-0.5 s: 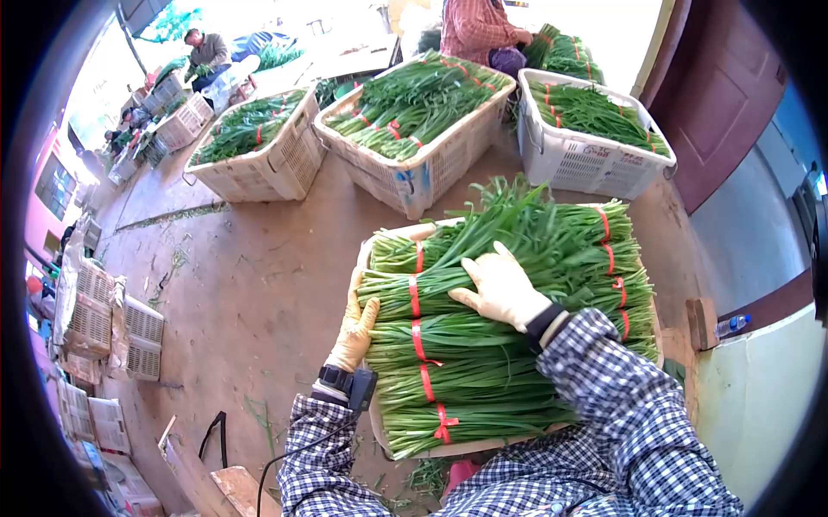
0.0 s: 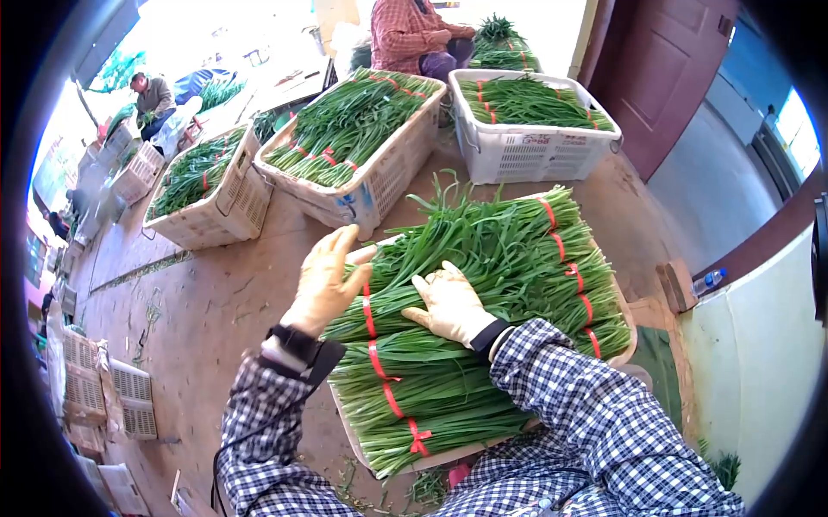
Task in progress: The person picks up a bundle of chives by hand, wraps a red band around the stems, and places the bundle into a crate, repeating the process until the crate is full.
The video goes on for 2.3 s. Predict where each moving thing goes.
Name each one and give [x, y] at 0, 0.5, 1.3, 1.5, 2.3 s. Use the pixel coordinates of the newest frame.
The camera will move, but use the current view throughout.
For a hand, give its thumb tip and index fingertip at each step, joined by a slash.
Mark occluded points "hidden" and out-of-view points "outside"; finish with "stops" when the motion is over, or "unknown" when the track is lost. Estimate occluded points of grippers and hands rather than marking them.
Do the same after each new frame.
bundle of chives with red band: [411, 292] [417, 289] [436, 288] [439, 285] [464, 306]
left hand: [363, 270]/[349, 228] [412, 289]/[419, 270] [453, 247]/[457, 219] [453, 255]/[455, 230] [461, 356]/[469, 326]
right hand: [405, 315]/[419, 280] [428, 268]/[428, 234] [463, 269]/[467, 239] [462, 266]/[464, 241] [665, 353]/[664, 339]

